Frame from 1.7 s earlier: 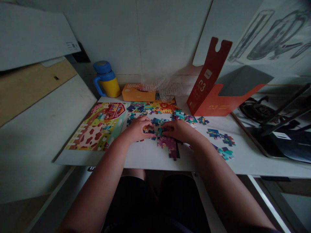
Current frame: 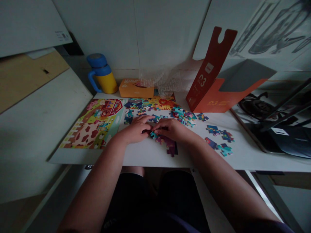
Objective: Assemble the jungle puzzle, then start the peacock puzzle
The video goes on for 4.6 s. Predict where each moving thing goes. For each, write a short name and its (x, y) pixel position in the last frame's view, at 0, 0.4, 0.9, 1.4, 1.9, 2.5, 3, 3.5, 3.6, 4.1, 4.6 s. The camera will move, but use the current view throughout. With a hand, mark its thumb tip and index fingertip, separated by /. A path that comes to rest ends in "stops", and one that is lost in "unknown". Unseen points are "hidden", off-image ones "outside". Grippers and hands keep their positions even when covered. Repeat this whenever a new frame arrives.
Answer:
dark blue puzzle piece: (213, 129) (213, 129) (213, 129) (213, 129) (213, 129) (213, 129) (211, 129) (210, 129) (208, 129) (204, 127) (194, 131)
left hand: (148, 133)/(150, 135) (146, 127)/(147, 131) (147, 127)/(147, 131) (146, 127)/(148, 128) (153, 136)/(152, 132) (148, 120)/(147, 122) (147, 120)/(146, 122) (148, 122)/(147, 124) stops
right hand: (155, 132)/(152, 133) (153, 133)/(153, 131) (151, 133)/(147, 134) (151, 133)/(147, 134) (158, 123)/(155, 122) (192, 132)/(192, 133) unknown

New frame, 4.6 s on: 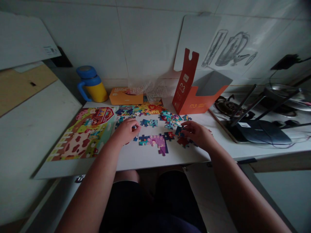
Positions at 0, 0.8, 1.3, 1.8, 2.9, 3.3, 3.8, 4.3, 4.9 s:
dark blue puzzle piece: (179, 131) (193, 133) stops
teal and pink puzzle piece: hidden hidden hidden hidden (151, 124) (150, 129) (148, 131) (153, 137) (144, 145)
left hand: (139, 127)/(138, 129) (140, 127)/(138, 129) (139, 126)/(137, 129) (139, 126)/(138, 129) (146, 130)/(147, 122) (144, 129)/(148, 128) (143, 126)/(148, 127) (151, 135)/(150, 135) (148, 149)/(141, 137)
right hand: (182, 132)/(181, 126) (192, 128)/(193, 128) (164, 119)/(165, 113) (160, 118)/(161, 117) (156, 124)/(155, 124) (152, 131)/(152, 129) (153, 131)/(155, 128) (152, 131)/(153, 128) (154, 124)/(156, 128)

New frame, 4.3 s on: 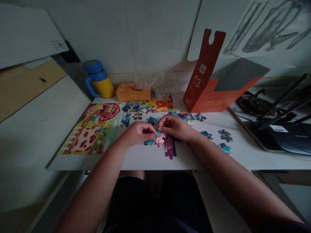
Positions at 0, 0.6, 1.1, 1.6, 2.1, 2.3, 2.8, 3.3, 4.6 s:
teal and pink puzzle piece: (159, 138) (150, 146) (158, 157) (159, 152) (154, 146) (154, 147) (156, 143) (154, 145) (161, 151)
left hand: (158, 136)/(156, 135) (153, 152)/(146, 137) (157, 153)/(151, 151) (158, 149)/(152, 146) (152, 148)/(148, 139) (152, 148)/(147, 144) (154, 149)/(150, 142) (161, 149)/(152, 141) (157, 157)/(158, 145)
right hand: (158, 131)/(161, 127) (161, 124)/(164, 127) (162, 125)/(164, 128) (161, 126)/(164, 129) (162, 128)/(164, 129) (162, 128)/(164, 129) (162, 128)/(164, 129) (162, 146)/(158, 143) (163, 147)/(159, 146)

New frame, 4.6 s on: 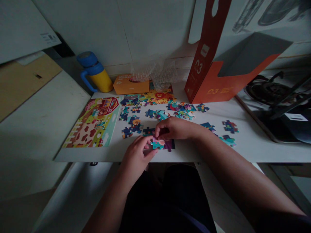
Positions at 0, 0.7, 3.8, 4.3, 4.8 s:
left hand: (155, 150)/(155, 138) (159, 150)/(166, 143) (163, 231)/(161, 205) (142, 179)/(143, 183) (136, 148)/(135, 154)
right hand: (160, 140)/(156, 139) (161, 126)/(171, 130) (166, 128)/(171, 130) (167, 128)/(170, 129) (164, 144)/(164, 145)

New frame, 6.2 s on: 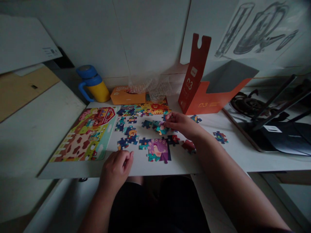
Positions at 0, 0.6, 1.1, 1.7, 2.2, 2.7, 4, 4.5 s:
teal and purple puzzle piece: (162, 128) (159, 129) (165, 160) (167, 167) (166, 173) (168, 173) (158, 172) (142, 170)
left hand: (132, 154)/(129, 161) (132, 154)/(129, 160) (132, 154)/(129, 160) (167, 176)/(168, 165) (164, 180)/(167, 174) (165, 183)/(170, 182) (155, 182)/(161, 180) (140, 180)/(146, 178)
right hand: (163, 124)/(165, 120) (161, 129)/(163, 127) (166, 160)/(165, 154) (168, 160)/(169, 158) (158, 139)/(166, 141) (158, 138)/(166, 140) (179, 106)/(181, 115) (171, 122)/(180, 120)

